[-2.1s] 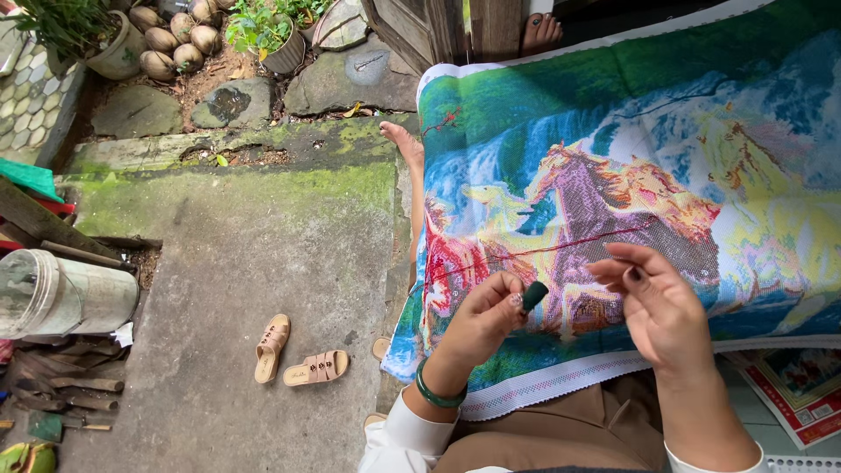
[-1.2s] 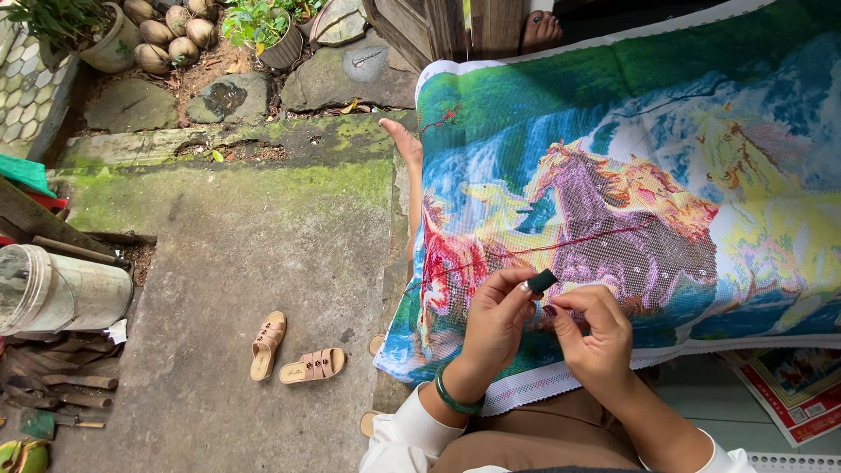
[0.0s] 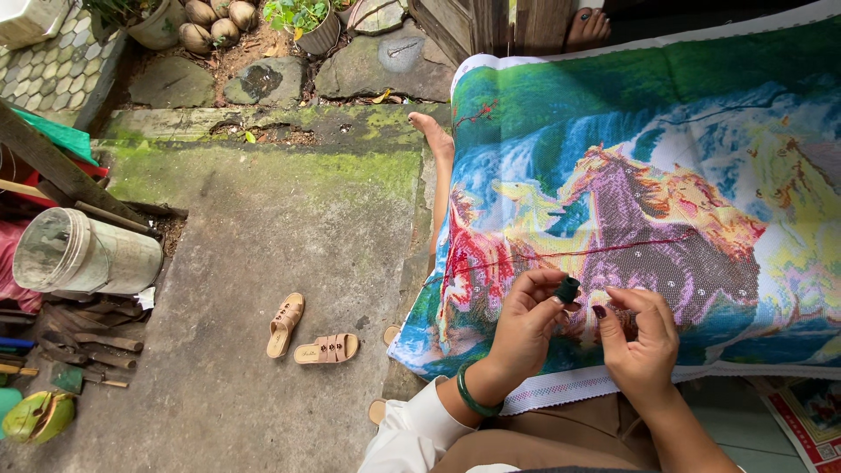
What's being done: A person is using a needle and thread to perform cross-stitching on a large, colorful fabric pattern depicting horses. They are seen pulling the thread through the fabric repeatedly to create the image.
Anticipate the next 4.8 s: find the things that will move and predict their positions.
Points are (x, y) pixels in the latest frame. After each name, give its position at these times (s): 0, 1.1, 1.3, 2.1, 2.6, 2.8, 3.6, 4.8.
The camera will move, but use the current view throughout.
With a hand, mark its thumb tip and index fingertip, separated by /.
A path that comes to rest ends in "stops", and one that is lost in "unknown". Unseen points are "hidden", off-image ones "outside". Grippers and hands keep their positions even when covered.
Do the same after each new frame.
dark green thread bundle: (566, 290) (578, 296) (582, 299) (592, 317) (590, 317) (589, 319) (597, 318) (588, 332)
left hand: (561, 300)/(559, 280) (571, 307)/(571, 292) (572, 309)/(575, 295) (579, 314)/(584, 310) (575, 313)/(575, 313) (574, 315)/(573, 308) (575, 321)/(580, 317) (579, 333)/(576, 319)
right hand: (608, 309)/(612, 290) (585, 310)/(586, 295) (586, 310)/(586, 297) (608, 321)/(593, 318) (602, 323)/(595, 322) (591, 337)/(593, 330) (602, 334)/(604, 337) (607, 335)/(611, 309)

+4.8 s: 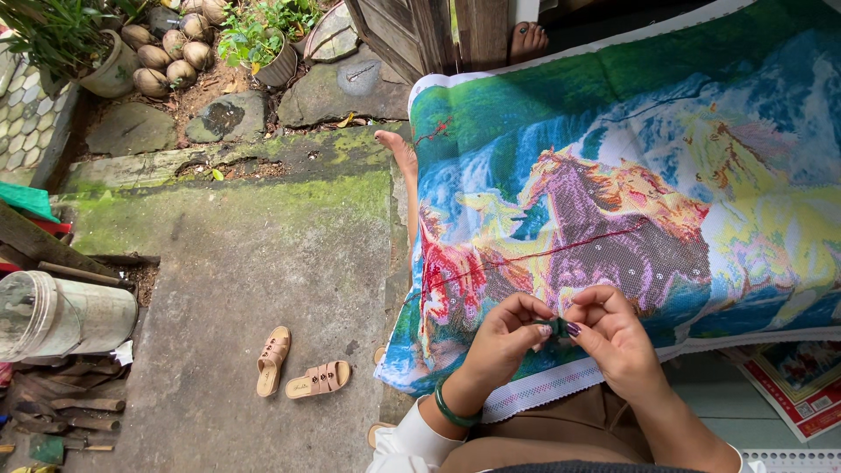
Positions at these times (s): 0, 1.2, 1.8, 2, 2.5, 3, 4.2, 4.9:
right hand: (577, 327)/(577, 302) (557, 340)/(563, 328) (565, 337)/(558, 331) (571, 337)/(562, 331) (564, 333)/(567, 324) (569, 330)/(564, 326) (581, 325)/(576, 322) (571, 317)/(568, 309)

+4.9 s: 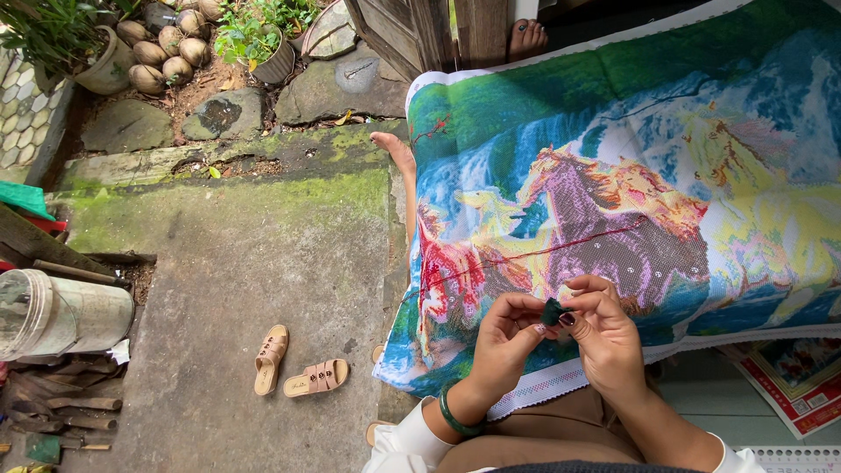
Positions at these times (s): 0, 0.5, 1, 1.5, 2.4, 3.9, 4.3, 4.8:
dark green thread bundle: (552, 313) (554, 313) (553, 317) (556, 321) (556, 337) (550, 328) stops
left hand: (547, 327)/(539, 309) (545, 323)/(540, 312) (540, 319)/(538, 307) (536, 319)/(551, 311) (546, 338)/(551, 328) (543, 329)/(539, 314) (544, 328)/(541, 310) (530, 323)/(535, 307)
right hand: (569, 315)/(566, 307) (570, 317)/(567, 310) (564, 326)/(569, 312) (565, 328)/(573, 320) (566, 341)/(571, 334) (561, 320)/(557, 319) (561, 320)/(558, 318) (567, 322)/(563, 319)

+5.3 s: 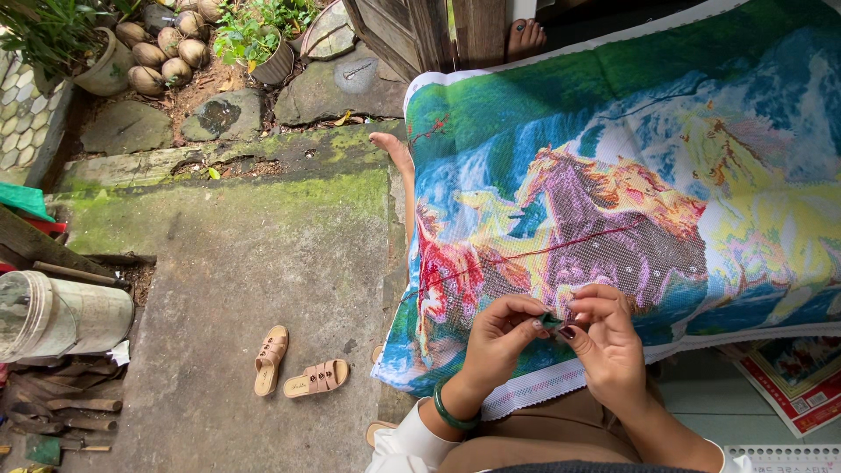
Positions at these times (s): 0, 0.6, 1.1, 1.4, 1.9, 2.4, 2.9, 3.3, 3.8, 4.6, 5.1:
dark green thread bundle: (551, 323) (556, 326) (556, 324) (549, 320) (517, 306) (526, 311) (542, 322) (529, 316) (536, 316) (520, 316) (528, 320)
left hand: (542, 323)/(541, 312) (546, 333)/(540, 317) (547, 328)/(543, 315) (539, 319)/(540, 316) (508, 294)/(515, 298) (514, 301)/(525, 303) (535, 314)/(539, 320) (500, 295)/(504, 301) (522, 305)/(523, 310) (502, 298)/(503, 306) (517, 304)/(518, 311)
right hand: (570, 326)/(573, 309) (572, 324)/(565, 320) (568, 321)/(562, 323) (555, 320)/(551, 318) (545, 327)/(544, 322) (545, 325)/(540, 318) (546, 328)/(554, 323) (550, 333)/(560, 331) (541, 330)/(536, 311) (535, 326)/(539, 341) (529, 334)/(545, 349)

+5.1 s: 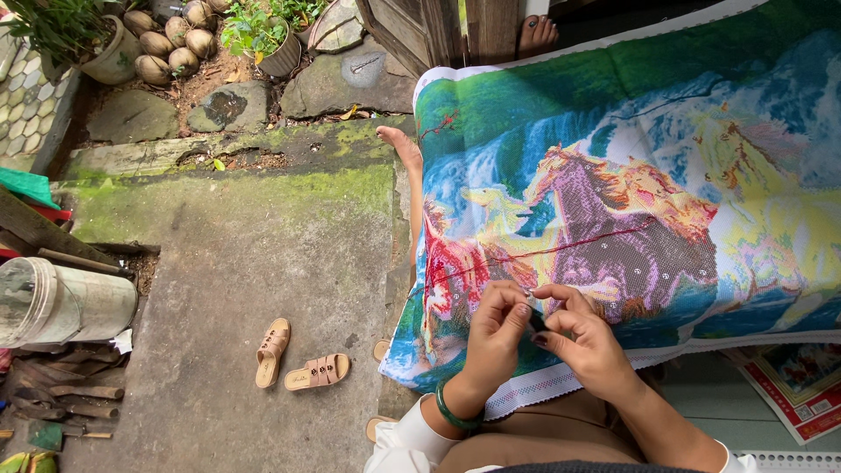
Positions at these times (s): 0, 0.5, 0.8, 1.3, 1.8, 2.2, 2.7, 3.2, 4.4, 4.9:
dark green thread bundle: (535, 319) (524, 322) (523, 321) (504, 296) (513, 297) (517, 302) (500, 301) (503, 284) (543, 307) (551, 284)
left hand: (524, 303)/(525, 310) (500, 294)/(503, 301) (494, 291)/(497, 298) (484, 280)/(487, 289) (488, 283)/(490, 280) (492, 278)/(492, 285) (475, 279)/(477, 285) (476, 268)/(475, 275) (531, 309)/(522, 264) (554, 318)/(538, 306)
right hand: (536, 333)/(551, 349) (533, 341)/(548, 352) (534, 338)/(544, 349) (581, 307)/(573, 336) (527, 323)/(539, 308) (530, 322)/(545, 326) (699, 221)/(692, 211) (657, 212)/(652, 218) (556, 304)/(547, 304) (564, 300)/(562, 299)

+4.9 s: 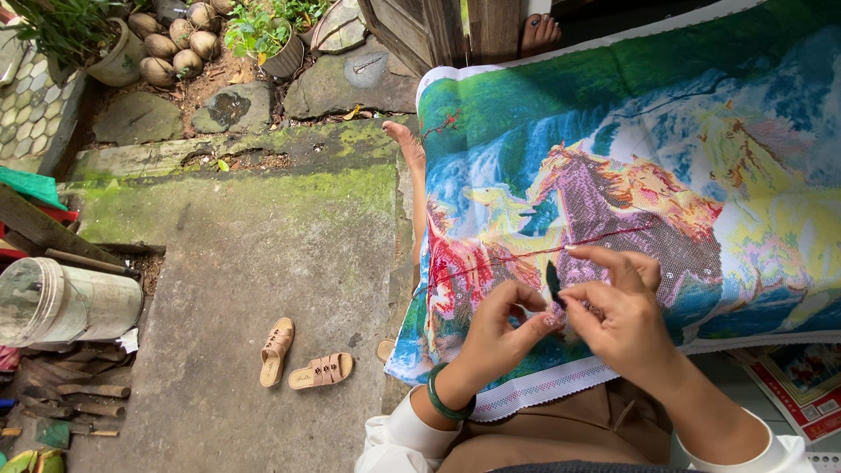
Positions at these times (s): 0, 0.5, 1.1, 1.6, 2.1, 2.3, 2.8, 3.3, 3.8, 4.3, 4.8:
dark green thread bundle: (553, 284) (537, 286) (546, 302) (556, 313) (556, 321) (553, 320) (555, 320) (556, 328) (557, 324) (552, 324) (546, 315)
left hand: (556, 319)/(541, 306) (534, 299)/(531, 302) (537, 306)/(540, 297) (547, 320)/(551, 317) (545, 313)/(550, 316) (541, 311)/(548, 311) (538, 314)/(537, 319) (542, 328)/(528, 333) (541, 331)/(536, 330) (559, 343)/(535, 308) (546, 325)/(537, 298)
right hand: (567, 301)/(565, 299) (555, 307)/(547, 311) (562, 304)/(552, 314) (566, 299)/(558, 309) (571, 307)/(566, 315) (569, 315)/(564, 323) (568, 315)/(567, 324) (569, 316)/(565, 324) (568, 307)/(560, 313) (568, 309)/(560, 312) (570, 322)/(567, 313)

